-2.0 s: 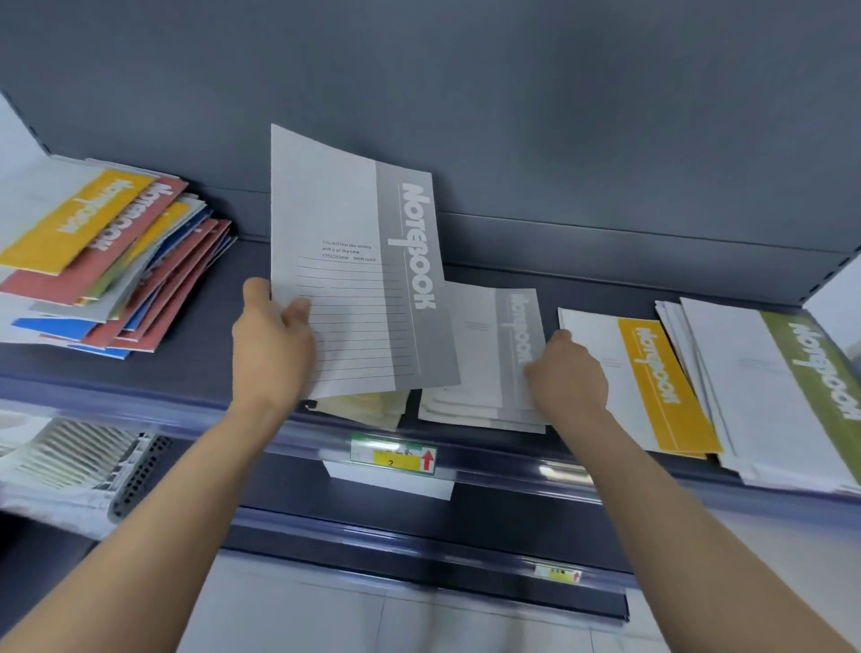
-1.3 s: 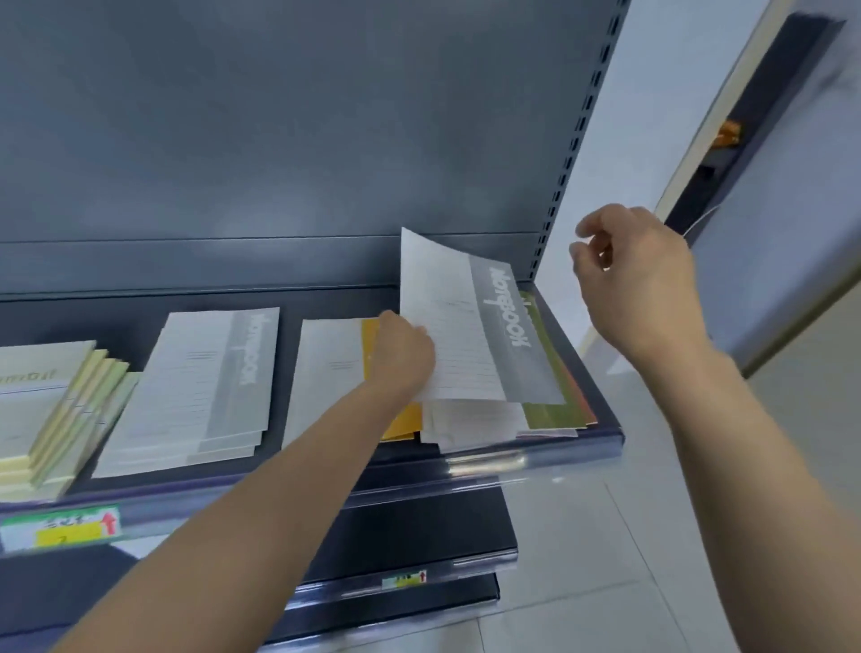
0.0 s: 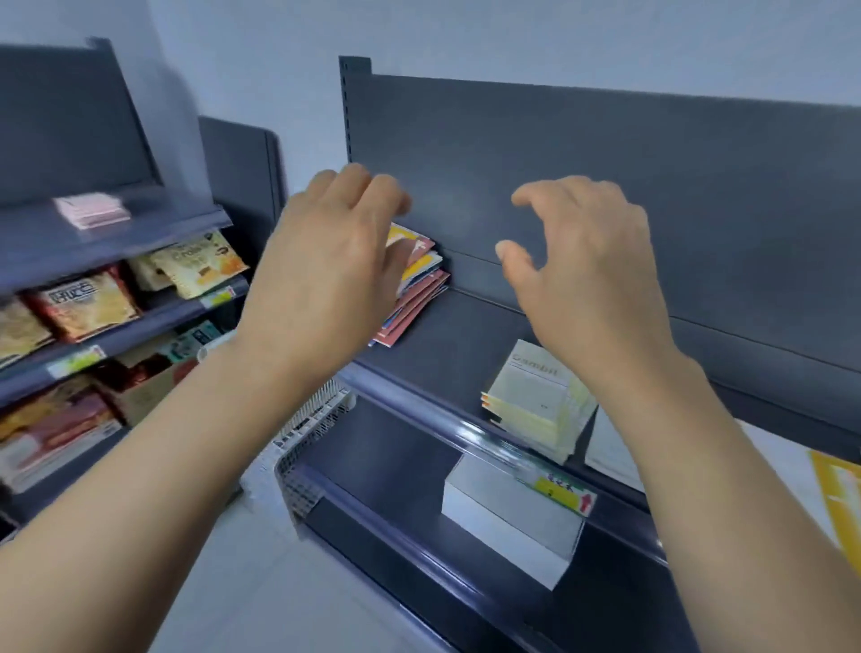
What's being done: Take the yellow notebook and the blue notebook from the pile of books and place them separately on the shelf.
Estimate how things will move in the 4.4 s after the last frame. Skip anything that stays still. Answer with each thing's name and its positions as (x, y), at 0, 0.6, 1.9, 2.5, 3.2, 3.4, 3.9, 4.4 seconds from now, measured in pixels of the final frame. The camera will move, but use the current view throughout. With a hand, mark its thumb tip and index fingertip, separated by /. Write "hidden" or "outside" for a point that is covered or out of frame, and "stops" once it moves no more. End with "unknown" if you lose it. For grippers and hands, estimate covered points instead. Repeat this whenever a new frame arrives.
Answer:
yellow-striped notebook: (401, 237) (401, 237) (281, 191) (268, 179) (443, 223) (479, 240) (472, 263) (526, 290)
small blue Gambit notebook: hidden hidden (336, 228) (342, 221) (493, 274) (545, 296) (534, 370) (530, 379)
left hand: (400, 237)/(390, 209) (284, 217)/(276, 199) (258, 190)/(254, 187) (248, 178)/(239, 174) (400, 215)/(394, 213) (438, 235)/(431, 235) (438, 261)/(430, 258) (488, 280)/(479, 280)
right hand: (509, 244)/(523, 213) (364, 191)/(372, 173) (345, 239)/(364, 246) (366, 231)/(371, 230) (537, 300)/(538, 289) (592, 319)/(591, 309) (563, 378)/(570, 380) (640, 348)/(650, 346)

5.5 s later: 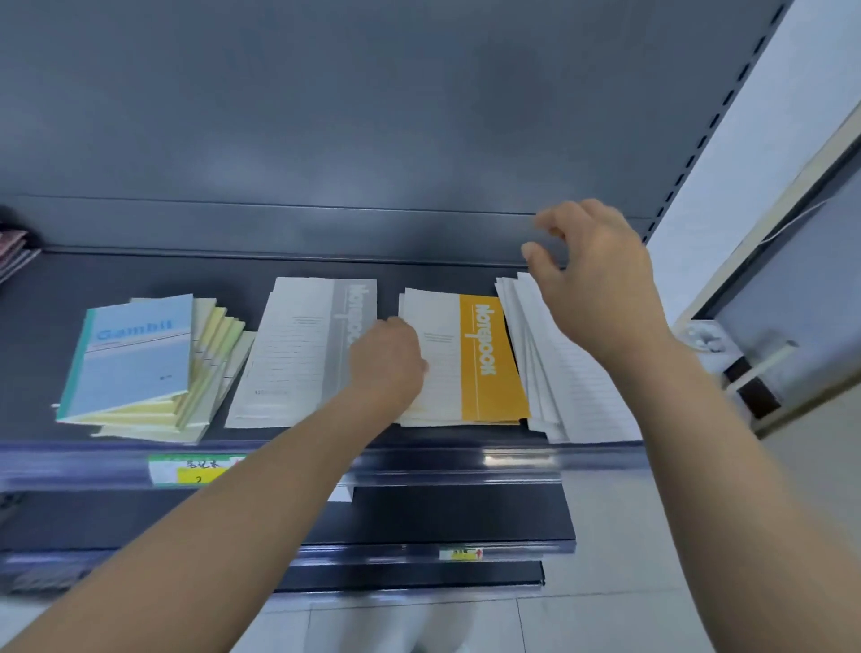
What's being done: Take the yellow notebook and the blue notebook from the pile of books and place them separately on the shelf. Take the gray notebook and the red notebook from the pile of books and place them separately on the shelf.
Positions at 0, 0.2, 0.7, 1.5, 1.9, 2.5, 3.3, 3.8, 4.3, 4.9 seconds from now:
left hand: (422, 350)/(395, 336) (377, 292)/(358, 264) outside outside outside outside outside outside outside outside
right hand: (532, 235)/(539, 216) (451, 211)/(460, 185) outside outside outside outside outside outside outside outside

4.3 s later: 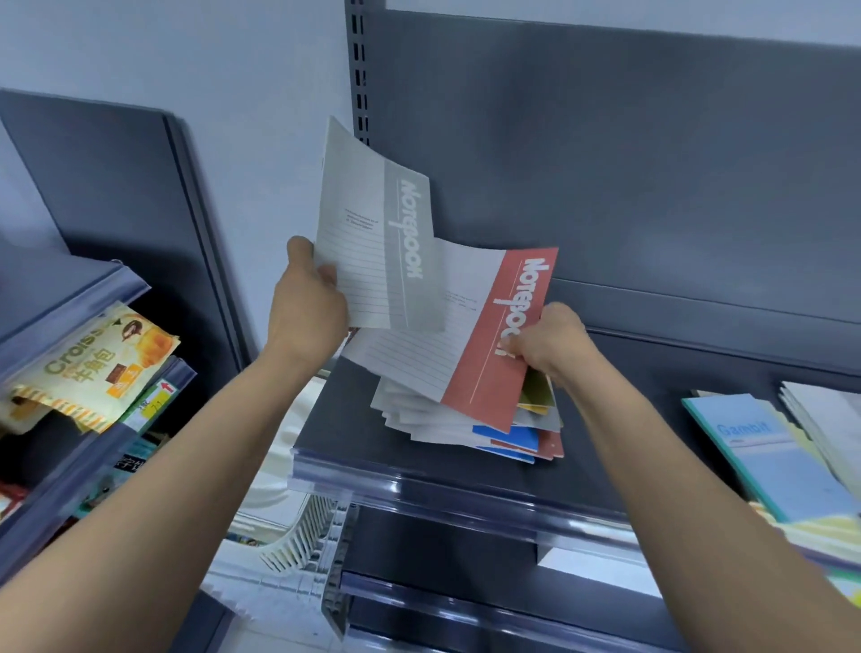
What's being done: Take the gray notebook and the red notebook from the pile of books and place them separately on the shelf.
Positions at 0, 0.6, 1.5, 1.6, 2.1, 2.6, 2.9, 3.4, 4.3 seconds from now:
gray-striped notebook: (381, 236) (644, 259) outside outside outside outside outside outside outside
large red-striped notebook: (457, 330) (729, 350) outside outside outside outside outside outside outside
left hand: (319, 269)/(327, 257) (555, 278)/(559, 264) outside outside outside outside outside outside outside
right hand: (502, 327)/(507, 325) (852, 373)/(833, 348) outside outside outside outside outside outside outside

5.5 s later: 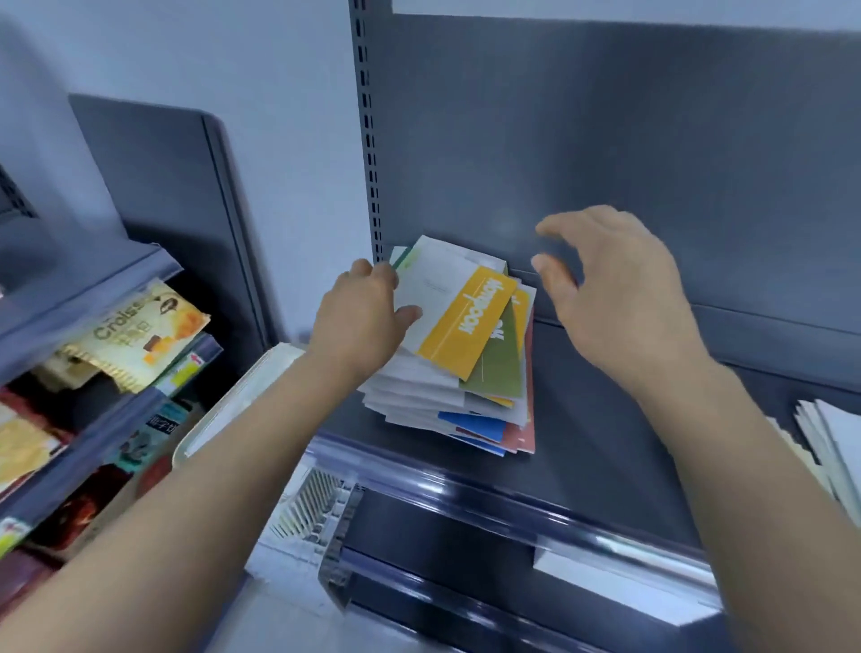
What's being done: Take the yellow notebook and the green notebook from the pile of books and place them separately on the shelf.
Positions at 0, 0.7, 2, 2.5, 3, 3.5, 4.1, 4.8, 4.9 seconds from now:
yellow-striped notebook: (447, 307) (443, 304) (334, 232) (611, 291) (686, 335) (843, 366) outside outside outside
small green Gambit notebook: (405, 256) (405, 256) (441, 269) (747, 410) (765, 463) (750, 465) stops
left hand: (416, 302)/(388, 280) (399, 290)/(383, 283) (263, 231)/(255, 230) (533, 287)/(529, 284) (645, 341)/(631, 343) (786, 361)/(769, 366) outside outside outside
right hand: (548, 251)/(541, 225) (519, 240)/(517, 218) (467, 288)/(473, 284) (802, 441)/(801, 423) (782, 474)/(810, 487) outside outside outside outside

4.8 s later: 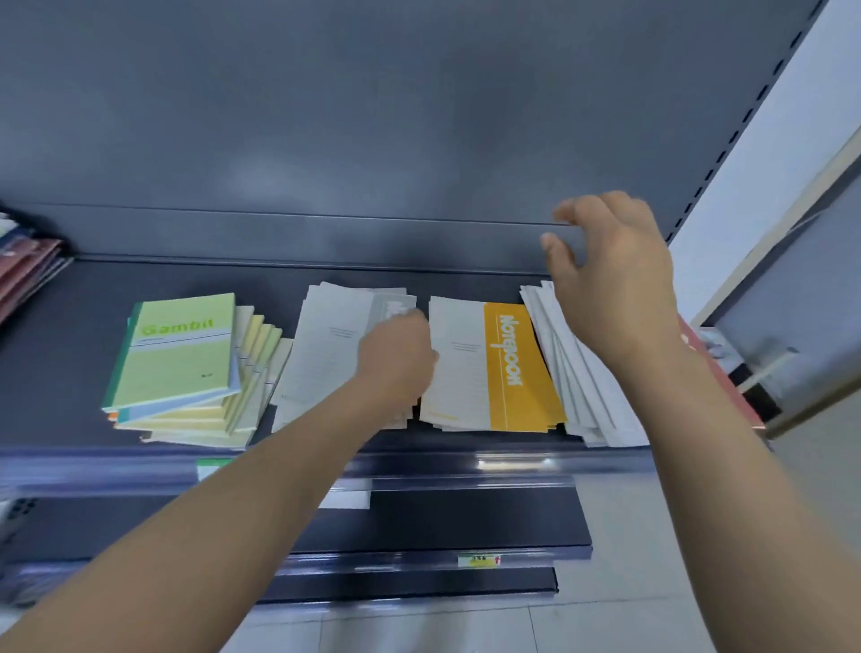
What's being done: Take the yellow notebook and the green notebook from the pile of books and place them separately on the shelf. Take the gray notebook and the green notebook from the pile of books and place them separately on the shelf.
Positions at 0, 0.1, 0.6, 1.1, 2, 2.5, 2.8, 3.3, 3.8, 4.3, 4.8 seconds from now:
gray-striped notebook: outside outside outside outside outside outside outside outside (207, 165) (382, 164) (491, 182)
large olive-striped notebook: outside outside outside outside outside outside outside outside (263, 283) (459, 273) (626, 277)
left hand: (430, 340)/(414, 330) (413, 300)/(400, 285) outside outside outside outside outside outside (57, 200)/(62, 184) (268, 182)/(276, 173) (413, 204)/(421, 193)
right hand: (553, 227)/(561, 205) (516, 208)/(523, 183) outside outside outside outside outside outside (351, 270)/(368, 254) (535, 257)/(547, 243) (712, 258)/(716, 242)

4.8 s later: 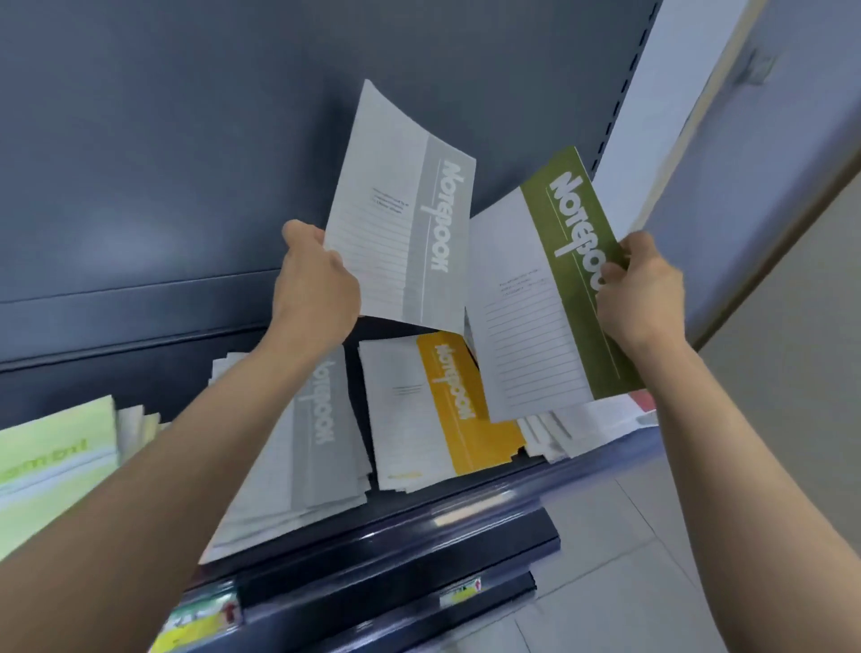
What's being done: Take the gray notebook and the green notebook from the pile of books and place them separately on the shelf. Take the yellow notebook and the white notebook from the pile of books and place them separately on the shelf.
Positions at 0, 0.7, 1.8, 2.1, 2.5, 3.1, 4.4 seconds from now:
gray-striped notebook: (400, 218) (436, 274) (294, 417) (279, 416) (279, 416) (279, 416) hidden
large olive-striped notebook: (549, 294) (570, 357) (527, 377) (527, 377) hidden hidden hidden
left hand: (323, 257)/(329, 244) (403, 309)/(402, 305) (201, 457)/(182, 433) (146, 391)/(132, 358) outside unknown
right hand: (618, 264)/(617, 248) (623, 332)/(627, 318) (285, 259)/(300, 252) (190, 245)/(214, 214) outside unknown

